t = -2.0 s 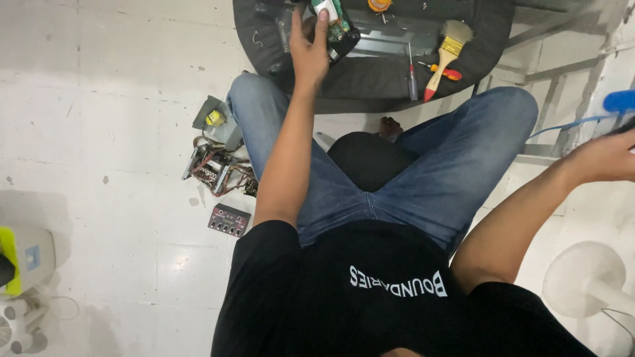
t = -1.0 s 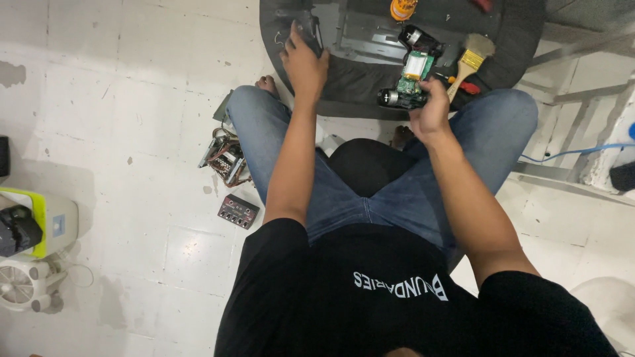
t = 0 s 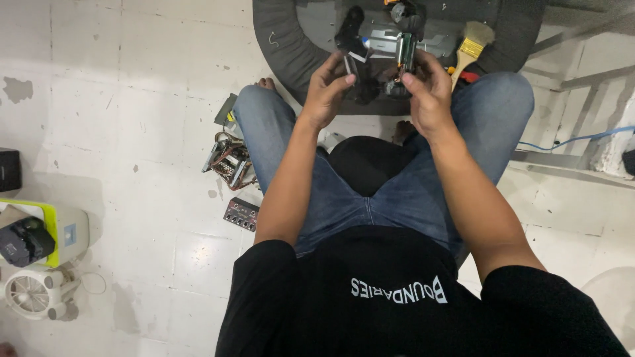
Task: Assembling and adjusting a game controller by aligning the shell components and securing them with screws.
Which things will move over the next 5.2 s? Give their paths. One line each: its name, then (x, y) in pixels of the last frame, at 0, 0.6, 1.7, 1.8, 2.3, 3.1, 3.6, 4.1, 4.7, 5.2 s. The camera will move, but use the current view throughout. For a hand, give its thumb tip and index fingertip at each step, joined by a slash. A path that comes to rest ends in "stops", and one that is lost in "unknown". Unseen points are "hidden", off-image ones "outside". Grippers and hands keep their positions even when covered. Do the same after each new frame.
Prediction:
black game controller body with circuit board: (405, 53) (394, 61) (394, 66) (398, 62) (415, 67) (427, 78) (431, 86) (446, 89) (371, 54) (397, 5)
black controller back shell: (354, 55) (376, 60) (381, 65) (385, 61) (403, 61) (426, 68) (431, 76) (444, 81) hidden hidden
left hand: (355, 77)/(354, 52) (379, 85)/(374, 51) (385, 81)/(380, 51) (386, 79)/(387, 52) (398, 77)/(402, 51) (419, 97)/(416, 52) (428, 110)/(426, 76) (435, 110)/(435, 83) (334, 46)/(351, 37) (347, 19)/outside
right hand: (402, 75)/(406, 52) (385, 88)/(403, 55) (395, 85)/(399, 59) (395, 86)/(406, 58) (423, 76)/(430, 65) (410, 95)/(424, 72) (500, 69)/(455, 66) (508, 49)/(477, 64) (450, 56)/(430, 59) outside

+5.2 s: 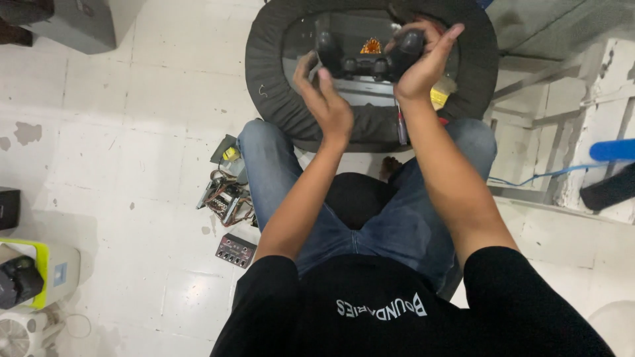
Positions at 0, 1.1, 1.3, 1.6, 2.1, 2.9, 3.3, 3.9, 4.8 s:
black game controller body with circuit board: (367, 63) (411, 84) (415, 87) (423, 93) (385, 74) (369, 89) (375, 117) (372, 93) (369, 92)
black controller back shell: hidden hidden hidden hidden hidden (375, 92) (380, 106) hidden hidden
left hand: (325, 75)/(320, 58) (407, 110)/(386, 64) (410, 112)/(393, 80) (415, 113)/(400, 84) (352, 76)/(359, 75) (348, 83)/(359, 77) (359, 103)/(354, 72) (340, 89)/(344, 82) (340, 98)/(330, 70)
right hand: (457, 35)/(401, 37) (479, 37)/(424, 52) (488, 40)/(439, 57) (498, 44)/(442, 63) (420, 61)/(399, 61) (369, 102)/(375, 72) (375, 113)/(367, 103) (388, 91)/(392, 71) (396, 93)/(388, 64)

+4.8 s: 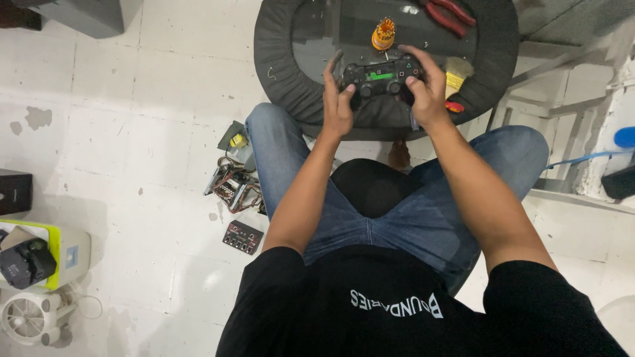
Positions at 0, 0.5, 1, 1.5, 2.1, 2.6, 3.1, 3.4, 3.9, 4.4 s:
left hand: (351, 83)/(340, 54) (346, 80)/(340, 63) (353, 86)/(343, 58) (344, 82)/(342, 60) (356, 78)/(346, 54) (374, 92)/(359, 55) (369, 87)/(355, 56) (367, 86)/(356, 56) (371, 92)/(356, 56) (374, 90)/(353, 51)
right hand: (409, 78)/(401, 48) (409, 72)/(397, 54) (404, 80)/(399, 52) (411, 76)/(398, 53) (397, 73)/(399, 49) (395, 82)/(402, 46) (404, 72)/(401, 47) (406, 70)/(404, 56) (390, 87)/(400, 53) (405, 80)/(402, 49)

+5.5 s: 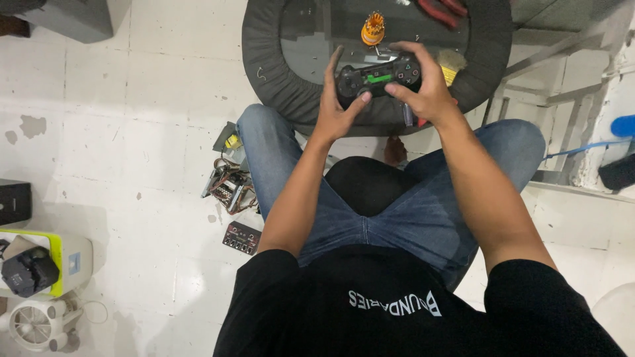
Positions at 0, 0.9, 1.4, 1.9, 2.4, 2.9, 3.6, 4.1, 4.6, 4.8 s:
left hand: (368, 92)/(339, 49) (370, 85)/(358, 55) (365, 81)/(354, 58) (368, 86)/(352, 57) (367, 88)/(352, 59) (362, 87)/(351, 59) (364, 88)/(353, 61) (364, 88)/(354, 61) (365, 90)/(354, 61) (365, 87)/(346, 58)
right hand: (387, 86)/(394, 45) (395, 78)/(395, 56) (388, 79)/(387, 54) (389, 81)/(388, 55) (388, 83)/(386, 54) (390, 89)/(385, 55) (388, 84)/(386, 61) (388, 85)/(386, 62) (390, 86)/(388, 68) (389, 85)/(389, 68)

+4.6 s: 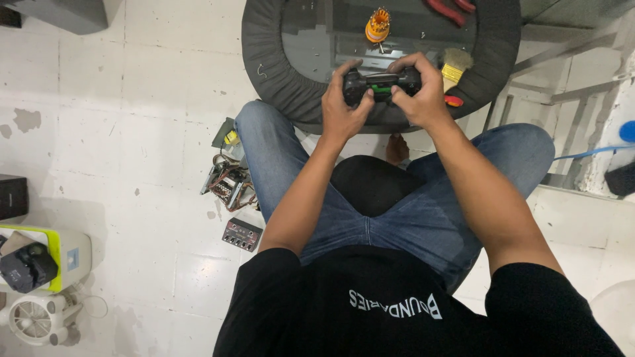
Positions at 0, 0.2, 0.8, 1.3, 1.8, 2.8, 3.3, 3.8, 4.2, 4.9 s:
black game controller body with circuit board: (382, 87) (380, 87) (347, 71) (351, 70) (324, 79) (333, 74) (340, 70) stops
black controller back shell: (382, 75) (380, 75) (353, 62) hidden hidden hidden hidden hidden hidden hidden
screwdriver with clear and red handle: hidden hidden hidden hidden hidden (411, 101) (372, 93) stops
left hand: (369, 92)/(358, 62) (368, 89)/(350, 58) (345, 76)/(310, 62) (346, 82)/(297, 60) (321, 90)/(269, 71) (321, 80)/(318, 65) (334, 77)/(324, 64) (339, 77)/(328, 63) stops
right hand: (395, 88)/(393, 70) (394, 87)/(394, 70) (361, 80)/(369, 65) (365, 76)/(368, 60) (338, 88)/(333, 77) (402, 99)/(417, 92) (367, 91)/(364, 75) (362, 90)/(359, 79) stops

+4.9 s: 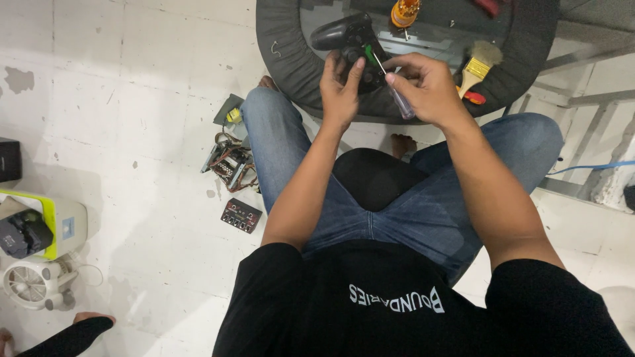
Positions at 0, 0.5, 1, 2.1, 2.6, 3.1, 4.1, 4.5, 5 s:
black game controller body with circuit board: (365, 52) (365, 52) (361, 53) (359, 53) (360, 54) (367, 59) (378, 66) (378, 72) (380, 74)
screwdriver with clear and red handle: (391, 83) (390, 83) (398, 80) (402, 77) (412, 61) (410, 61) (424, 56) (422, 58) (422, 61)
left hand: (361, 62)/(352, 48) (361, 61)/(350, 46) (354, 59)/(348, 45) (367, 66)/(347, 44) (369, 65)/(351, 46) (376, 71)/(355, 51) (358, 62)/(339, 39) (355, 69)/(347, 50) (357, 74)/(352, 54)
right hand: (387, 77)/(384, 65) (386, 77)/(383, 65) (395, 76)/(390, 60) (390, 76)/(384, 66) (394, 66)/(393, 58) (392, 72)/(394, 58) (404, 71)/(403, 54) (402, 77)/(401, 55) (402, 78)/(402, 58)

